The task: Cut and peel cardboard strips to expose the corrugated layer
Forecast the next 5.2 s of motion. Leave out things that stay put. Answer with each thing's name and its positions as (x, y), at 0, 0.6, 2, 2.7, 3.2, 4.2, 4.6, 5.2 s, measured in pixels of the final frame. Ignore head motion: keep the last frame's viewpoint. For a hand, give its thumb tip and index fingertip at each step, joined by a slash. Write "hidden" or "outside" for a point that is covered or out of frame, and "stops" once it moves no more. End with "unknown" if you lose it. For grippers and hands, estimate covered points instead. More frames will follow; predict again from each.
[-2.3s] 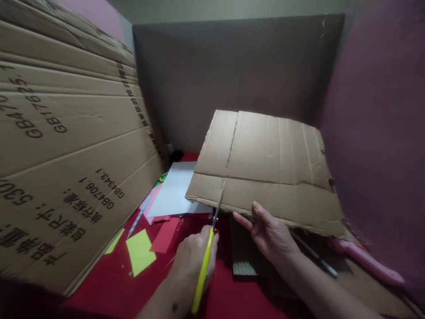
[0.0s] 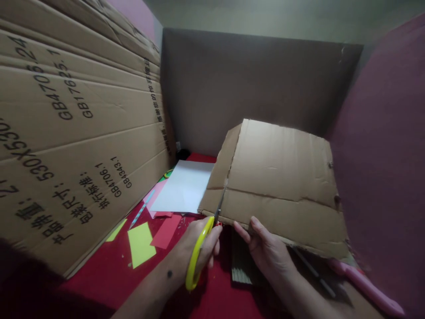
scissors with red and yellow handles: (212, 223) (213, 222) (199, 222) (202, 229) (180, 227) (170, 226) stops
wide brown cardboard sheet: (284, 183) (292, 185) (279, 177) (280, 171) (276, 166) (131, 141) (119, 163) (146, 156)
long cardboard strip with printed symbols: (219, 173) (223, 176) hidden (229, 225) (229, 225) (229, 225) (233, 220) (242, 202)
left hand: (224, 224)/(218, 249) (225, 222)/(218, 246) (214, 224)/(213, 241) (211, 244)/(220, 241) (178, 234)/(177, 227) (108, 98)/(86, 102) (89, 111)/(98, 105) (228, 238)/(227, 214)
right hand: (252, 219)/(255, 223) (253, 219)/(254, 221) (251, 222)/(252, 223) (264, 217)/(270, 217) (269, 213)/(271, 216) (267, 208)/(262, 197) (257, 225)/(248, 201) (250, 222)/(237, 220)

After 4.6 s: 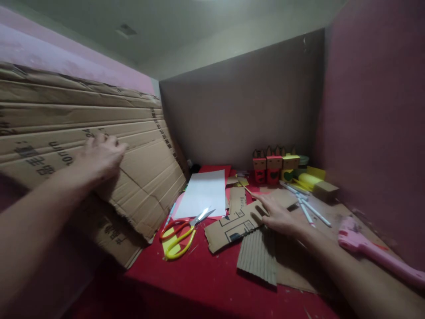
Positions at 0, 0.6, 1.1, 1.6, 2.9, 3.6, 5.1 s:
wide brown cardboard sheet: (141, 184) (151, 179) stops
long cardboard strip with printed symbols: (249, 219) (255, 201) (231, 184) (247, 186) (233, 189) (233, 220) (250, 220)
left hand: (122, 158)/(126, 152) (235, 231)/(234, 211) (216, 199)/(220, 195) (208, 182)/(210, 178) (215, 189)/(213, 189) (228, 202)/(227, 204) (244, 247)/(245, 249)
right hand: (261, 216)/(250, 197) (254, 215)/(243, 215) (268, 193)/(267, 190) (283, 180)/(283, 180) (278, 190)/(275, 177) (250, 216)/(241, 202) (261, 192)/(254, 196)

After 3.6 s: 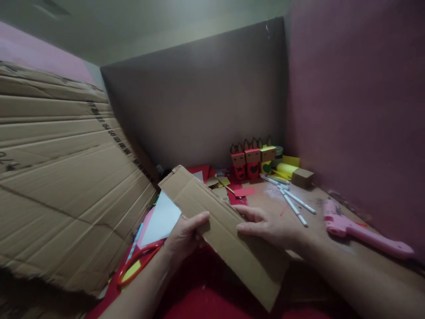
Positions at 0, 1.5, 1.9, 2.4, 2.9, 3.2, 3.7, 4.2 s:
long cardboard strip with printed symbols: (219, 229) (238, 223) (229, 201) (240, 195) (236, 218) (229, 227) (222, 224) (216, 216)
left hand: (208, 213)/(208, 215) (236, 271)/(238, 271) (228, 232)/(230, 242) (236, 254)/(235, 263) (231, 237)/(231, 246) (220, 222)/(222, 234) (203, 206)/(206, 213) (204, 206)/(209, 207)
right hand: (239, 226)/(225, 210) (248, 194)/(240, 200) (237, 211)/(228, 214) (249, 190)/(233, 197) (245, 194)/(231, 204) (239, 202)/(226, 214) (242, 212)/(217, 239) (241, 204)/(215, 238)

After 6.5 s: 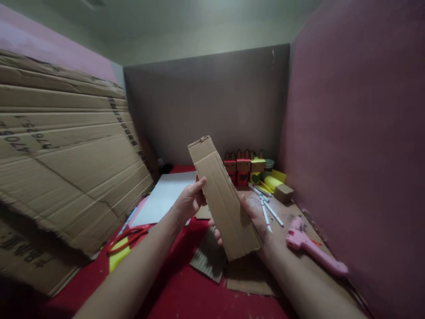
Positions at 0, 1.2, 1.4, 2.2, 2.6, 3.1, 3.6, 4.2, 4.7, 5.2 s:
long cardboard strip with printed symbols: (221, 195) (206, 222) (201, 210) (206, 208) (204, 192) (200, 192) (200, 191) (215, 199) (211, 201) (191, 201)
left hand: (209, 184)/(214, 188) (199, 189)/(200, 185) (193, 186)/(193, 182) (198, 189)/(202, 190) (194, 188)/(211, 186) (188, 196)/(210, 184) (191, 195)/(210, 185) (204, 189)/(203, 198) (218, 215)/(215, 220) unknown
right hand: (241, 197)/(216, 215) (215, 248)/(208, 237) (216, 247)/(207, 237) (221, 228)/(205, 225) (209, 234)/(216, 207) (211, 240)/(220, 203) (210, 241)/(220, 204) (231, 208)/(212, 218) (231, 209)/(214, 216) (205, 249)/(210, 214)

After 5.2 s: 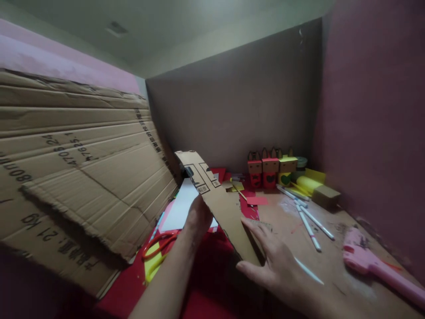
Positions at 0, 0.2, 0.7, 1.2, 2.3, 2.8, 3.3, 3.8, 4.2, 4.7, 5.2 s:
long cardboard strip with printed symbols: (220, 206) (222, 207) (251, 211) (254, 206) (254, 206) (251, 210) (242, 210) (245, 211) (243, 210) (242, 209) (238, 209)
right hand: (242, 261)/(242, 220) (243, 258)/(242, 222) (267, 211)/(245, 223) (264, 213)/(251, 230) (259, 217)/(247, 221) (256, 221)/(244, 226) (254, 241)/(263, 252) (254, 241)/(258, 254) (253, 238)/(258, 254) (251, 242)/(255, 254) (253, 240)/(260, 253)

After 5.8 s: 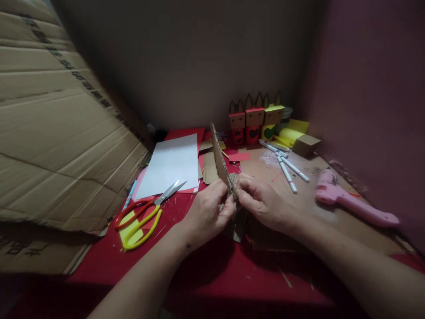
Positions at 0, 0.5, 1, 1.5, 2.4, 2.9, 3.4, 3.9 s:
right hand: (237, 192)/(243, 202) (237, 194)/(237, 202) (234, 193)/(240, 202) (237, 192)/(238, 201) (236, 195)/(238, 203) (236, 193)/(237, 201) (234, 196)/(233, 203) (234, 197)/(233, 203)

